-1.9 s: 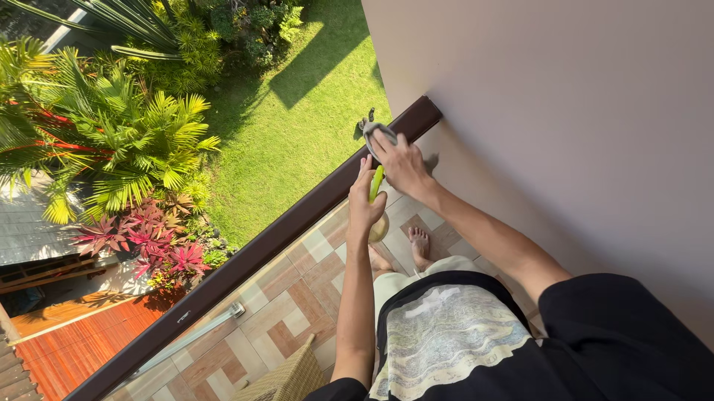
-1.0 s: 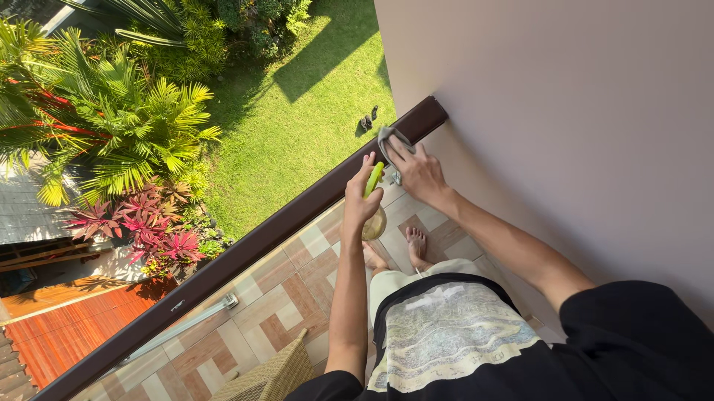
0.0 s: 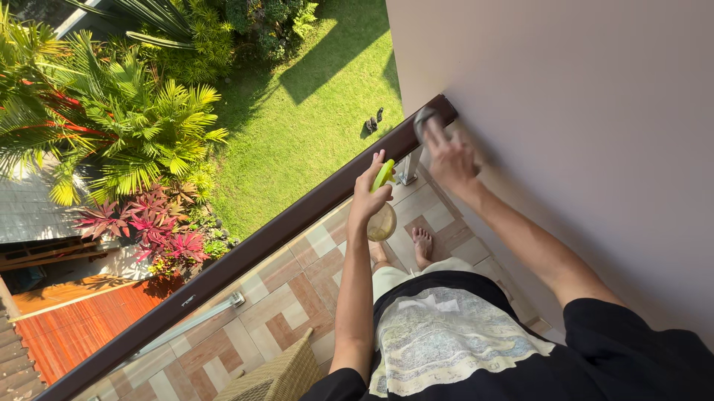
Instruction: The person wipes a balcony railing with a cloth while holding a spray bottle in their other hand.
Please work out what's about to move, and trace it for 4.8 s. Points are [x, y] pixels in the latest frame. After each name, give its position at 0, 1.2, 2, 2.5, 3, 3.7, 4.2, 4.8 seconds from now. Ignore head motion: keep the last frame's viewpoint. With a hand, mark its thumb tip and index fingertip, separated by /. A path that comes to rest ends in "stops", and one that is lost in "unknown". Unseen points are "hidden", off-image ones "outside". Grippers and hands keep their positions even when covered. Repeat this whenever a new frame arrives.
grey cloth: [428, 123] [385, 120] [439, 98] [421, 102] [385, 115] [408, 126] [421, 118] [419, 144]
spray bottle with yellow-green trigger head: [382, 200] [350, 185] [350, 189] [351, 190] [343, 186] [349, 195] [371, 199] [381, 201]
left hand: [386, 185]/[395, 164] [352, 170]/[356, 148] [357, 174]/[360, 156] [356, 177]/[360, 157] [349, 176]/[353, 157] [352, 181]/[355, 160] [376, 187]/[379, 164] [383, 188]/[386, 172]
right hand: [438, 152]/[427, 130] [399, 145]/[385, 119] [428, 125]/[427, 93] [413, 135]/[405, 105] [387, 143]/[373, 115] [410, 158]/[403, 126] [418, 148]/[415, 111] [406, 165]/[425, 136]

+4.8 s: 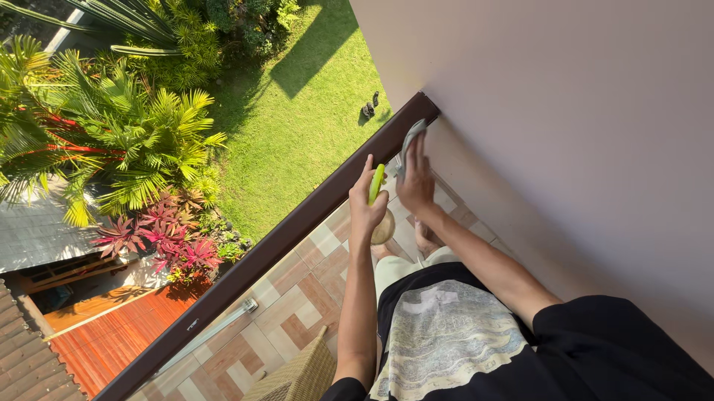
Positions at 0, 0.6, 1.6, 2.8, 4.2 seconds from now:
grey cloth: [411, 143] [400, 125] [392, 138] [388, 145] [381, 158]
spray bottle with yellow-green trigger head: [379, 205] [356, 187] [357, 184] [359, 186] [351, 206]
left hand: [380, 192]/[381, 175] [362, 175]/[371, 157] [368, 176]/[375, 154] [364, 180]/[377, 160] [354, 199]/[363, 172]
right hand: [401, 165]/[416, 133] [390, 135]/[416, 100] [376, 151]/[404, 118] [361, 164]/[400, 133] [388, 168]/[362, 139]

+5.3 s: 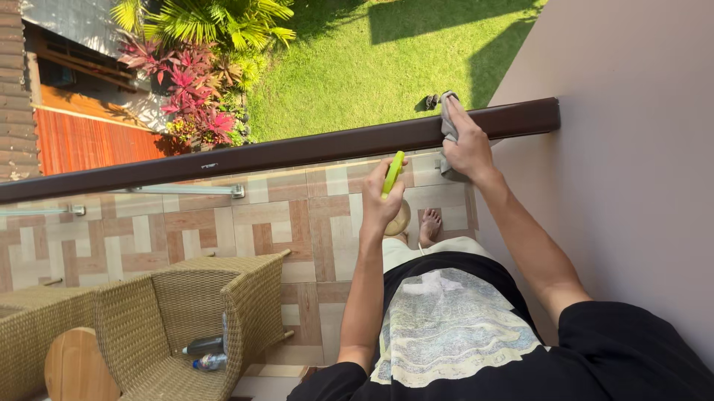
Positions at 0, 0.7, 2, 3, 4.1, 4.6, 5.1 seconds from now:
grey cloth: [450, 125] [396, 153] [402, 120] [399, 135] [387, 151] [426, 127] [399, 136]
spray bottle with yellow-green trigger head: [394, 194] [382, 201] [341, 190] [369, 201] [405, 206] [395, 209] [393, 200]
left hand: [399, 181]/[405, 163] [384, 193]/[389, 174] [346, 184]/[354, 168] [372, 196]/[376, 175] [404, 202]/[392, 179] [394, 202]/[384, 180] [392, 195]/[378, 177]
right hand: [448, 137]/[446, 98] [403, 181]/[385, 154] [398, 146]/[392, 110] [396, 163]/[385, 131] [404, 174]/[380, 159] [425, 140]/[413, 131] [407, 146]/[389, 137]

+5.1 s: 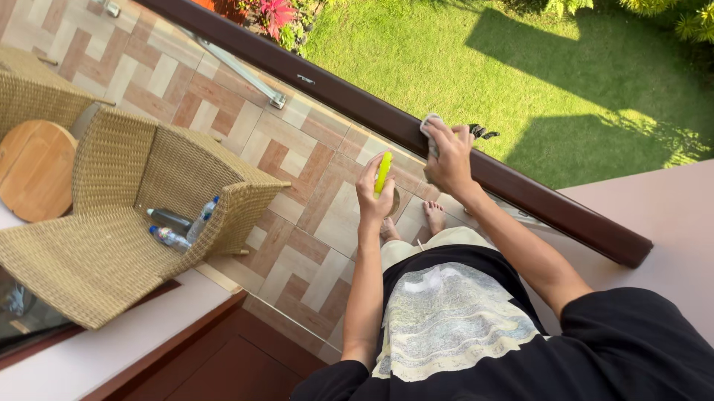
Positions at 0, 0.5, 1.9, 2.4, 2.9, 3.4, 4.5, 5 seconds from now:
grey cloth: [432, 131] [414, 113] [408, 118] [408, 125] [404, 124] [378, 109] [416, 126] [415, 113]
spray bottle with yellow-green trigger head: [385, 184] [395, 178] [401, 173] [398, 170] [399, 169] [401, 170] [399, 176] [394, 176]
left hand: [388, 179]/[387, 154] [396, 171]/[388, 150] [400, 166]/[391, 145] [399, 163]/[389, 142] [399, 163]/[389, 142] [401, 165]/[392, 143] [399, 168]/[389, 148] [396, 171]/[387, 150]
right hand: [431, 146]/[423, 126] [424, 130]/[406, 114] [410, 130]/[407, 114] [418, 145]/[403, 107] [404, 137]/[401, 108] [389, 125]/[373, 107] [425, 130]/[410, 116] [408, 111]/[412, 98]

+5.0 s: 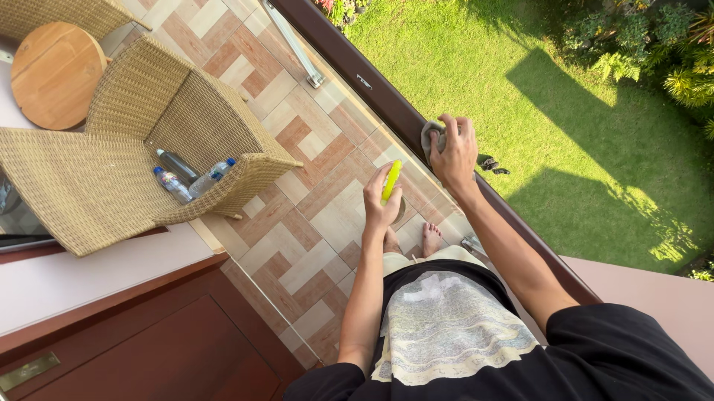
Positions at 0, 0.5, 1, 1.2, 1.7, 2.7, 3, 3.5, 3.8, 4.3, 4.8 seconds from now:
grey cloth: [433, 138] [427, 144] [423, 143] [386, 116] [385, 109] [425, 158] [419, 169] [430, 199] [429, 175] [424, 169] [426, 158]
spray bottle with yellow-green trigger head: [393, 190] [382, 194] [367, 188] [365, 188] [363, 184] [366, 186] [366, 190] [381, 204] [384, 209] [388, 204] [387, 203]
left hand: [395, 187]/[395, 163] [385, 189]/[389, 166] [370, 184]/[375, 162] [368, 184]/[373, 160] [368, 182]/[373, 159] [370, 184]/[379, 163] [371, 186]/[382, 165] [387, 200]/[400, 183] [390, 205]/[405, 189] [394, 201]/[405, 183] [392, 201]/[400, 181]
right hand: [428, 134]/[435, 123] [422, 141]/[425, 137] [423, 140]/[427, 139] [390, 113]/[394, 109] [387, 105]/[390, 105] [428, 152]/[432, 154] [416, 171]/[420, 170] [430, 200]/[432, 199] [427, 171]/[430, 172] [421, 165]/[424, 166] [428, 154]/[434, 155]

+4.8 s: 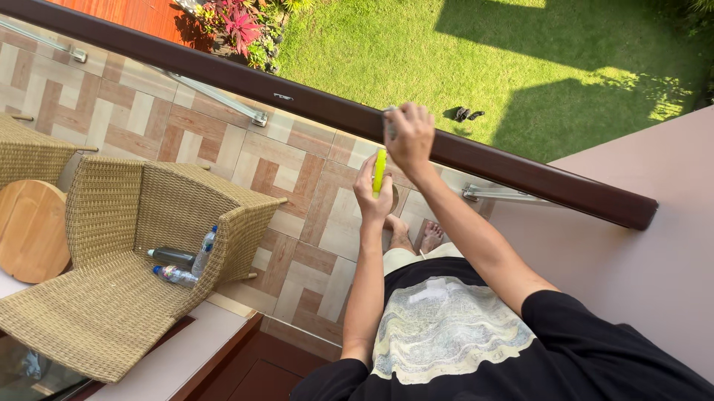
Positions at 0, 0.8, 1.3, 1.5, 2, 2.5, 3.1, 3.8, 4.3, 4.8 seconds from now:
grey cloth: [392, 121] [393, 132] [370, 124] [374, 101] [379, 93] [364, 90] [365, 107] [360, 89] [362, 95] [319, 102]
spray bottle with yellow-green trigger head: [382, 182] [367, 186] [368, 183] [369, 178] [373, 161] [371, 150] [354, 144] [351, 140] [352, 139] [342, 150]
left hand: [385, 177]/[381, 155] [370, 179]/[363, 158] [370, 176]/[361, 155] [371, 171]/[361, 152] [376, 155]/[361, 139] [369, 145]/[354, 127] [349, 133]/[341, 119] [353, 132]/[347, 112] [353, 123]/[350, 117] [340, 144]/[331, 127]
right hand: [392, 117]/[397, 115] [384, 135]/[387, 132] [374, 135]/[370, 128] [366, 101]/[369, 98] [378, 96]/[375, 89] [363, 94]/[361, 91] [366, 115]/[358, 106] [351, 57]/[346, 66] [349, 67]/[341, 74] [319, 102]/[314, 98]

